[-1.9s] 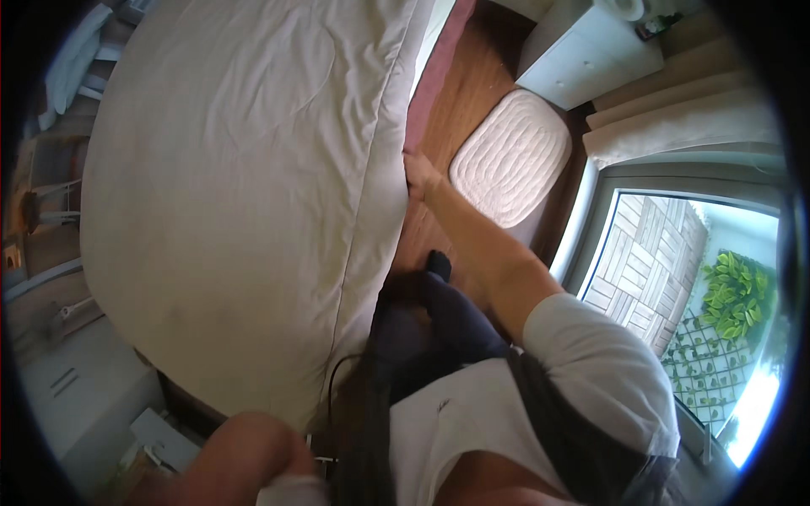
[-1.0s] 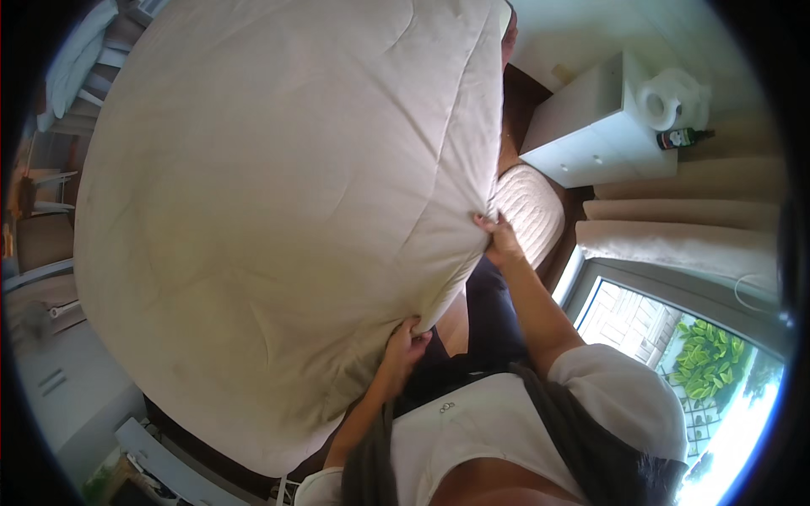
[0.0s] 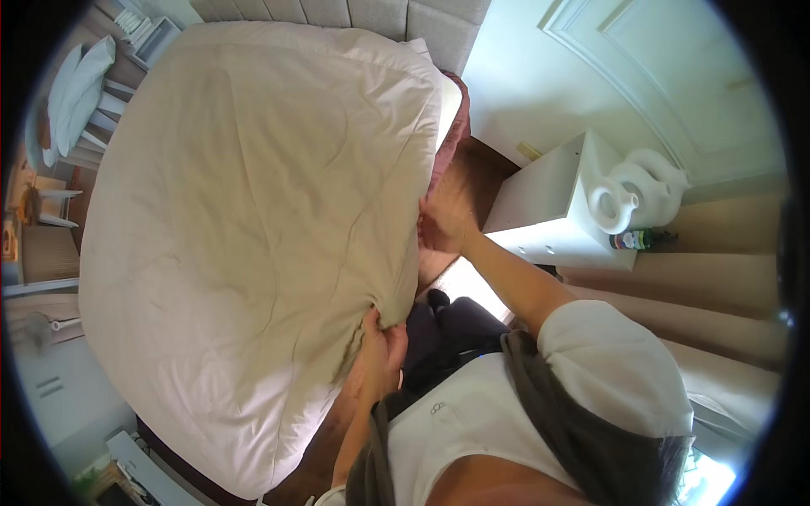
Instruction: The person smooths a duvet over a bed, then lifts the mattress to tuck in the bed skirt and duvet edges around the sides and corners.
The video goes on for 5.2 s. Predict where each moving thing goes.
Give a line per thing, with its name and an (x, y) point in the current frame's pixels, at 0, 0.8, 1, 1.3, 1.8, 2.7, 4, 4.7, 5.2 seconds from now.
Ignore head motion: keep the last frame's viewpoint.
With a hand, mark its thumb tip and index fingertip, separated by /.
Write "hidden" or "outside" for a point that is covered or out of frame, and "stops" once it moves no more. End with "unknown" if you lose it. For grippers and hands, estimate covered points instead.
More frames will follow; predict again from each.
beige quilted duvet: (253, 234) (295, 156) (291, 130) (295, 120) (289, 124) (288, 172) (321, 267) (323, 281) (316, 316)
left hand: (373, 305)/(381, 292) (407, 322)/(410, 329) (385, 174)/(380, 180) (407, 125)/(388, 112) (410, 132)/(396, 122) (477, 203)/(477, 194) (389, 347)/(380, 345) (370, 349)/(367, 340) (330, 402)/(332, 389)
right hand: (425, 199)/(401, 207) (479, 103)/(476, 101) (415, 160)/(409, 159) (460, 96)/(458, 89) (470, 113)/(467, 110) (489, 96)/(481, 94) (469, 171)/(468, 173) (394, 277)/(399, 286) (403, 309)/(402, 304)

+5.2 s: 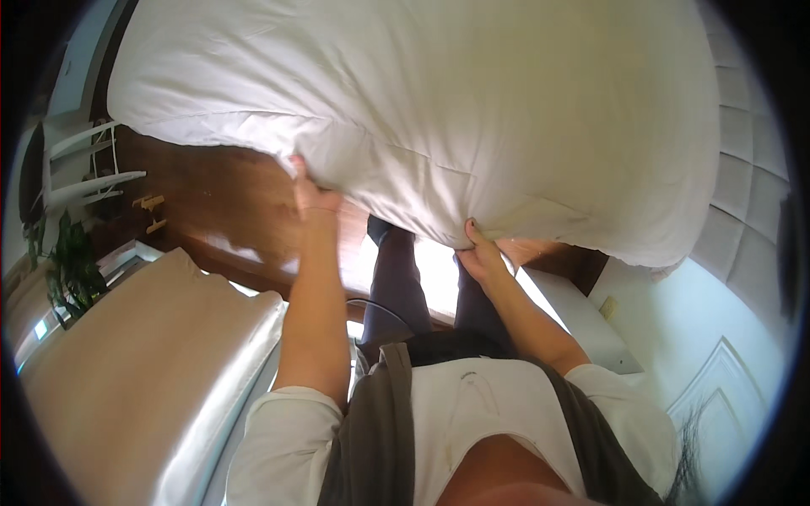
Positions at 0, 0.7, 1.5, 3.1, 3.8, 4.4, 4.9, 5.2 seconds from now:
beige quilted duvet: (430, 108) (360, 72) (347, 41) (322, 35) (433, 18) (540, 53) (615, 55) (632, 84)
left hand: (303, 156)/(319, 151) (265, 176)/(277, 165) (225, 176)/(228, 171) (142, 183)/(136, 181) (404, 180)/(450, 167) (411, 179)/(459, 139) (527, 157)/(557, 137) (596, 222)/(624, 207)
right hand: (467, 223)/(464, 215) (349, 185)/(340, 128) (350, 194)/(335, 189) (196, 145)/(188, 132) (519, 205)/(511, 207) (544, 245)/(535, 240) (627, 265)/(634, 268) (654, 268)/(665, 272)

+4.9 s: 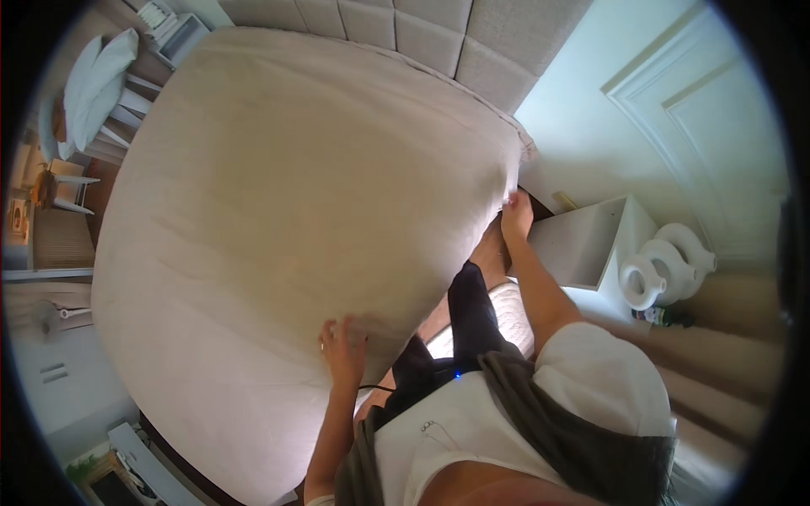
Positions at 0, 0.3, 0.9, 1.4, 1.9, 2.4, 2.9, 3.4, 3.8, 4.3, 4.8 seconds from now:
beige quilted duvet: (291, 228) (319, 200) (305, 159) (301, 216) (293, 285) (312, 290) (322, 275) (313, 273) (307, 268) (311, 247) (324, 238)
maroon bed skirt: hidden hidden hidden (516, 165) (516, 165) (516, 165) (516, 165) (516, 165) (516, 165) (514, 185) (519, 212)
left hand: (366, 341)/(353, 320) (436, 278)/(429, 242) (414, 109)/(412, 104) (345, 91)/(338, 77) (311, 212)/(288, 197) (456, 295)/(450, 288) (458, 304)/(454, 286) (466, 297)/(463, 288) (451, 293)/(446, 284) (448, 306)/(449, 307) (449, 303)/(451, 302)
right hand: (507, 204)/(513, 194) (525, 150)/(532, 133) (529, 127)/(527, 120) (507, 216)/(492, 208) (464, 297)/(446, 297) (477, 343)/(460, 343) (503, 238)/(498, 230) (511, 233)/(504, 225) (531, 262)/(528, 261) (521, 157)/(517, 160) (514, 163)/(510, 164)

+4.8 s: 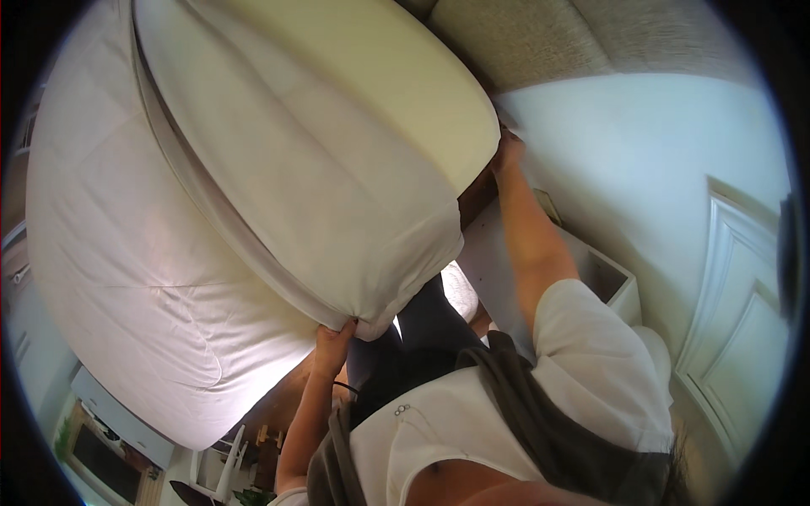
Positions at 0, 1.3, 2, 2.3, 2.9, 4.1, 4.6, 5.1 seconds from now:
beige quilted duvet: (202, 228) (211, 327) (259, 302) (266, 279) (259, 306) (207, 358) (204, 363) (189, 361)
left hand: (352, 320)/(356, 316) (391, 312)/(384, 300) (394, 311)/(386, 299) (372, 305)/(372, 292) (312, 319)/(311, 311) (250, 401)/(244, 394) (238, 400)/(240, 391) (247, 404)/(246, 399)
right hand: (495, 126)/(489, 123) (138, 159)/(130, 148) (438, 230)/(430, 227) (457, 187)/(440, 187) (393, 241)/(378, 239) (262, 369)/(265, 362) (252, 393)/(255, 385) (249, 397)/(251, 393)

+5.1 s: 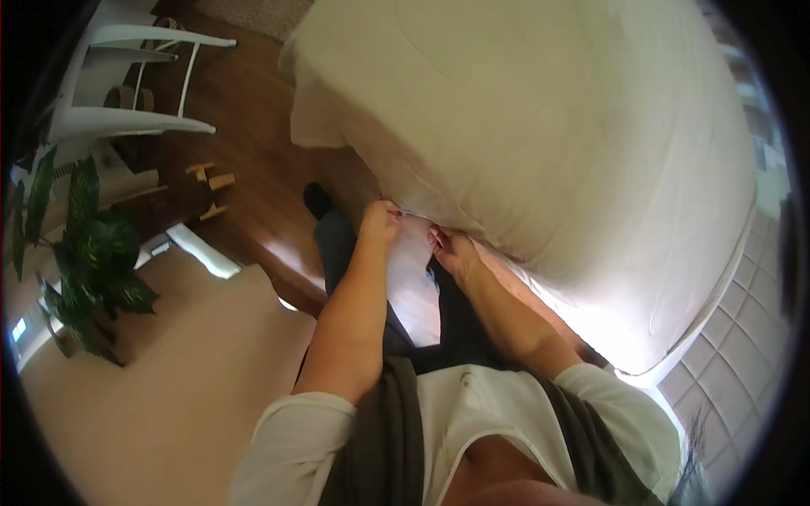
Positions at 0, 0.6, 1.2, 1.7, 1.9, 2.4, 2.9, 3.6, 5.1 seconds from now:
beige quilted duvet: (544, 145) (543, 131) (541, 77) (541, 16) (533, 9) (557, 19) outside outside outside
left hand: (392, 195)/(392, 190) (301, 77)/(301, 65) (376, 34)/(371, 46) (341, 30)/(340, 39) (327, 28)/(319, 36) outside outside outside unknown
right hand: (441, 221)/(440, 220) (403, 187)/(404, 189) (358, 5)/(360, 3) outside outside outside outside outside unknown

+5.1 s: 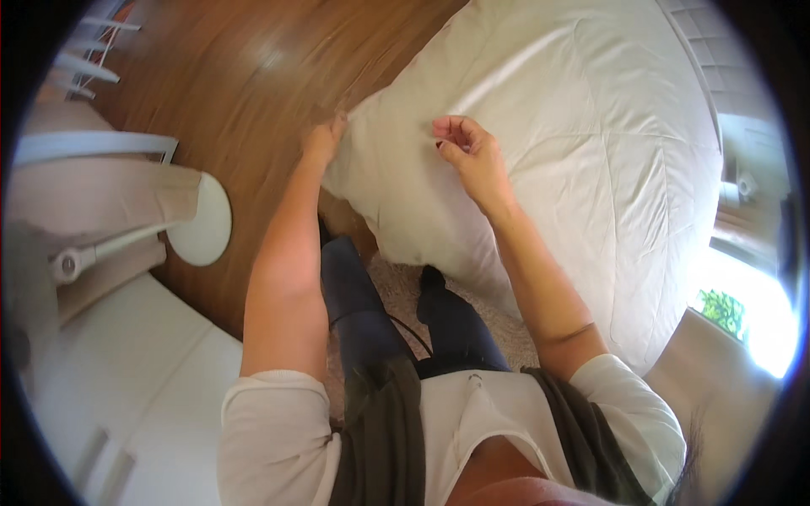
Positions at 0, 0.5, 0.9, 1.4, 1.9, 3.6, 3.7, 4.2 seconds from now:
beige quilted duvet: (557, 171) (575, 117) (576, 140) (565, 130) (516, 147) (576, 73) (587, 78) (657, 40)
left hand: (333, 112)/(326, 113) (344, 135)/(342, 133) (337, 145)/(344, 133) (415, 75)/(412, 74) (394, 71)/(395, 77) outside outside outside
right hand: (446, 146)/(442, 127) (387, 82)/(440, 58) (415, 107)/(432, 87) (392, 96)/(408, 77) (429, 14)/(442, 3) (393, 103)/(380, 105) (395, 90)/(384, 96) outside

